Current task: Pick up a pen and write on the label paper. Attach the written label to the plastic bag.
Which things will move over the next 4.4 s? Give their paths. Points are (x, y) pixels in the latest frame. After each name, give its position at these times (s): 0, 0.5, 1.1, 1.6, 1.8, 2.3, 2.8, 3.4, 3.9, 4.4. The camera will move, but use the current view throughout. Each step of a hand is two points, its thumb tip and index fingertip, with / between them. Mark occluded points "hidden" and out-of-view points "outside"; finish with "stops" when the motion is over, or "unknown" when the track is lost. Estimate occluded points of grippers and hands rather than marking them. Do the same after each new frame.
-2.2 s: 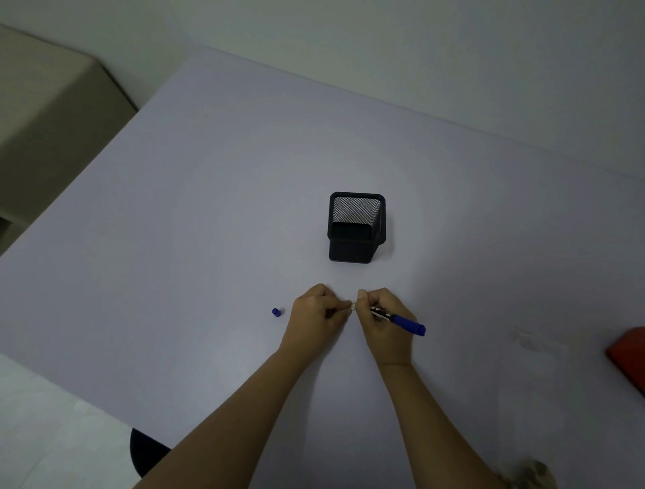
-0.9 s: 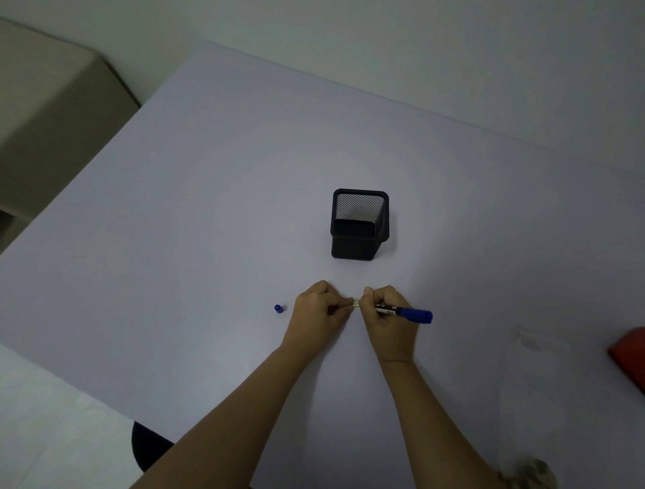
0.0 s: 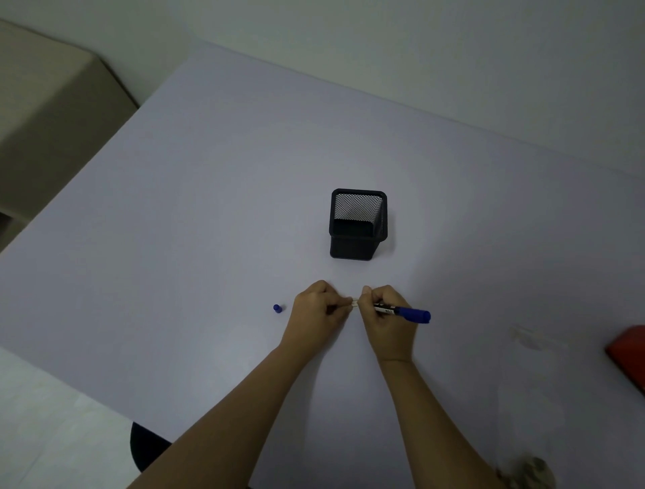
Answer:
blue marker pen: (398, 311) (401, 306) (486, 333) (481, 339) (467, 337) (450, 319) (441, 320) (411, 251) (358, 220) (364, 217)
small blue pen cap: (277, 309) (277, 309) (277, 309) (305, 308) (319, 307) (362, 306) (365, 310) (343, 259) hidden hidden
left hand: (351, 301)/(348, 293) (350, 301)/(348, 293) (346, 302)/(347, 302) (285, 299)/(283, 277) (289, 308)/(295, 301) (348, 304)/(359, 305) (349, 302)/(365, 310) (325, 239)/(338, 266) (323, 221)/(329, 216) (325, 286)/(325, 277)
right hand: (366, 289)/(369, 308) (371, 287)/(373, 304) (477, 307)/(452, 316) (467, 308)/(459, 328) (450, 306)/(447, 328) (437, 287)/(432, 308) (416, 287)/(415, 313) (485, 223)/(467, 230) (364, 195)/(370, 194) (396, 280)/(394, 263)

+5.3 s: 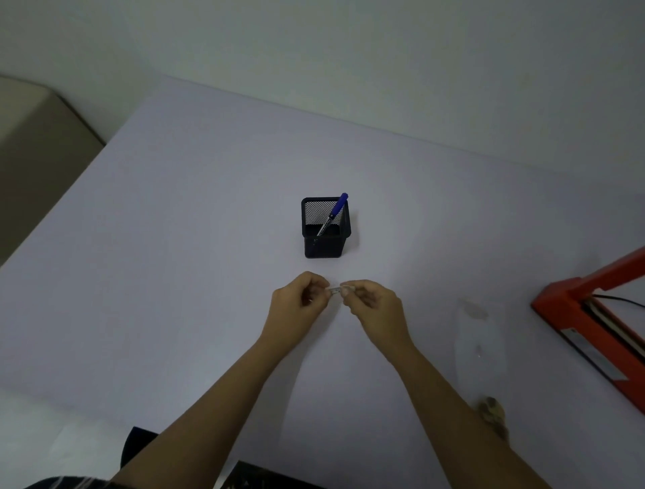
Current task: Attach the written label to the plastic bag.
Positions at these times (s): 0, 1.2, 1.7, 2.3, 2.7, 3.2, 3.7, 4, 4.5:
small white sticker label: (337, 290) (330, 293) (329, 298) (332, 297) (316, 293) (276, 299) (335, 317) (403, 336) (482, 362)
white label backing paper: hidden hidden hidden (335, 295) (330, 291) (333, 295) (304, 285) stops
left hand: (326, 291)/(327, 288) (311, 290)/(318, 279) (313, 292)/(320, 282) (330, 305)/(331, 299) (308, 293)/(313, 295) (267, 301)/(268, 302) (331, 323)/(331, 322) (403, 341)/(401, 336) (465, 361)/(473, 352)
right hand: (345, 290)/(339, 287) (347, 301)/(342, 284) (344, 302)/(336, 288) (338, 301)/(334, 290) (335, 296)/(334, 283) (343, 297)/(342, 292) (362, 328)/(349, 319) (417, 343)/(404, 336) (496, 366)/(487, 365)

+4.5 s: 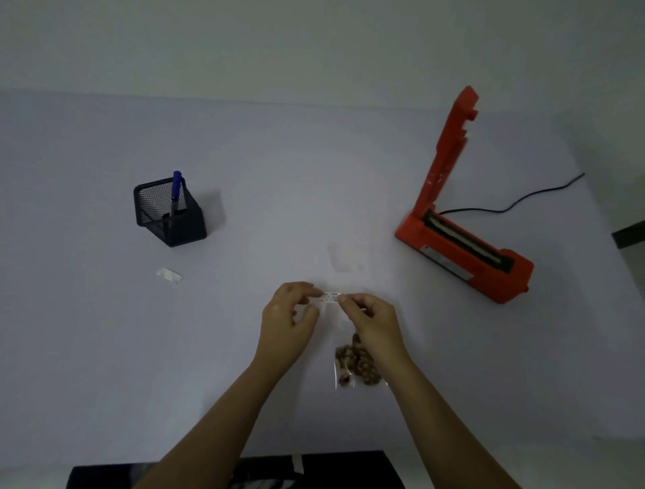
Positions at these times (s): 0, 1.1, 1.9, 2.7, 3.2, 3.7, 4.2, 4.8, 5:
small white sticker label: (331, 297) (350, 285) (353, 284) (354, 284) (349, 284) (350, 285) (349, 284) (349, 284) (340, 273)
clear plastic bag of snacks: (355, 341) (355, 341) (355, 341) (355, 341) (355, 341) (355, 341) (355, 341) (351, 326) (346, 313)
left hand: (313, 302)/(322, 291) (341, 282)/(339, 280) (341, 282)/(337, 277) (341, 297)/(341, 278) (341, 298)/(348, 278) (342, 297)/(338, 274) (343, 297)/(321, 259) (334, 297)/(316, 283) (329, 289)/(305, 275)
right hand: (340, 297)/(335, 299) (365, 280)/(369, 287) (364, 282)/(371, 277) (365, 292)/(362, 277) (365, 292)/(362, 276) (364, 293)/(361, 276) (363, 290)/(369, 278) (350, 345)/(367, 317) (347, 334)/(358, 305)

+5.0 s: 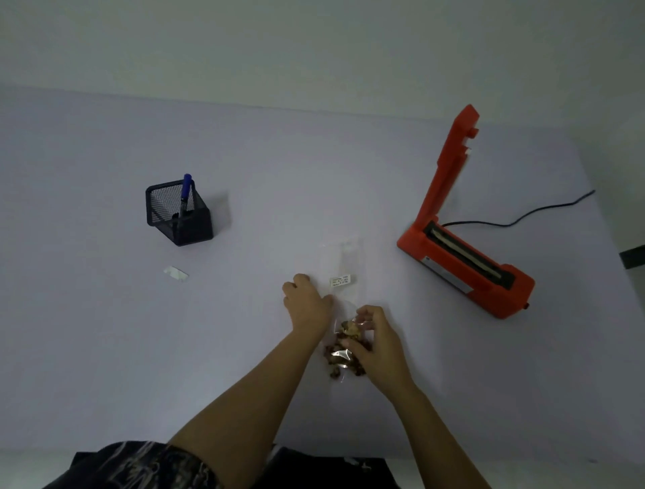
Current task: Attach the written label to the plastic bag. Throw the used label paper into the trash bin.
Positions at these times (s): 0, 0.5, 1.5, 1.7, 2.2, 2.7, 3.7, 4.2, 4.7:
small white sticker label: (342, 280) (309, 178) (309, 134) stops
clear plastic bag of snacks: (345, 321) (312, 210) (306, 171) (301, 163) (305, 167) stops
black mesh pen holder: (179, 213) (179, 213) (179, 213) (179, 213) (185, 212) (243, 141) (263, 101) stops
left hand: (329, 296)/(307, 281) (296, 179)/(296, 183) (292, 133)/(280, 135) (261, 121)/(255, 117) (189, 205)/(155, 192) (221, 126)/(227, 137) (240, 140)/(235, 132) (170, 275)/(164, 262) (169, 279)/(167, 275)
right hand: (344, 341)/(356, 313) (309, 223)/(326, 202) (306, 160)/(326, 152) (290, 173)/(302, 158) (248, 235)/(264, 212) (266, 223)/(284, 200) (269, 226)/(286, 205) (248, 242)/(265, 221) (209, 297)/(227, 268)

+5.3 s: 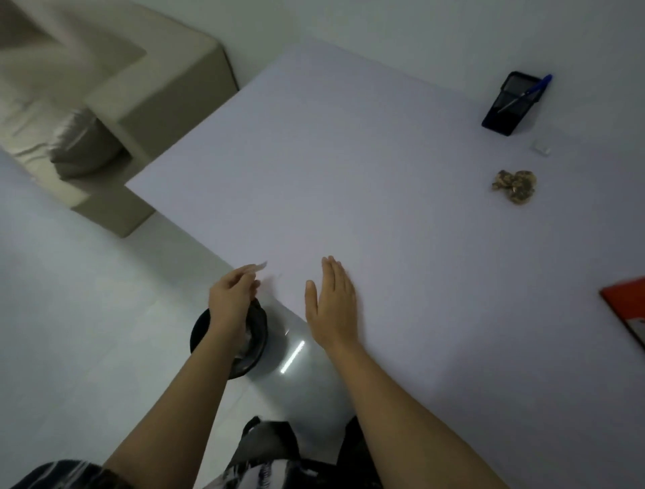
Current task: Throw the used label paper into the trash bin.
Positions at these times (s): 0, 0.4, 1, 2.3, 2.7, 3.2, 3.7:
white label backing paper: (259, 267) (151, 331) (209, 350) hidden hidden hidden hidden
red heat sealer: (628, 307) (628, 307) (628, 307) (628, 307) (628, 307) (628, 307) outside
left hand: (250, 273)/(255, 268) (139, 340)/(149, 328) (201, 348)/(205, 347) (187, 253)/(196, 262) (459, 235)/(462, 243) outside outside
right hand: (305, 284)/(319, 262) (186, 355)/(203, 333) (246, 341)/(262, 330) (236, 252)/(272, 235) (571, 290)/(627, 285) outside outside

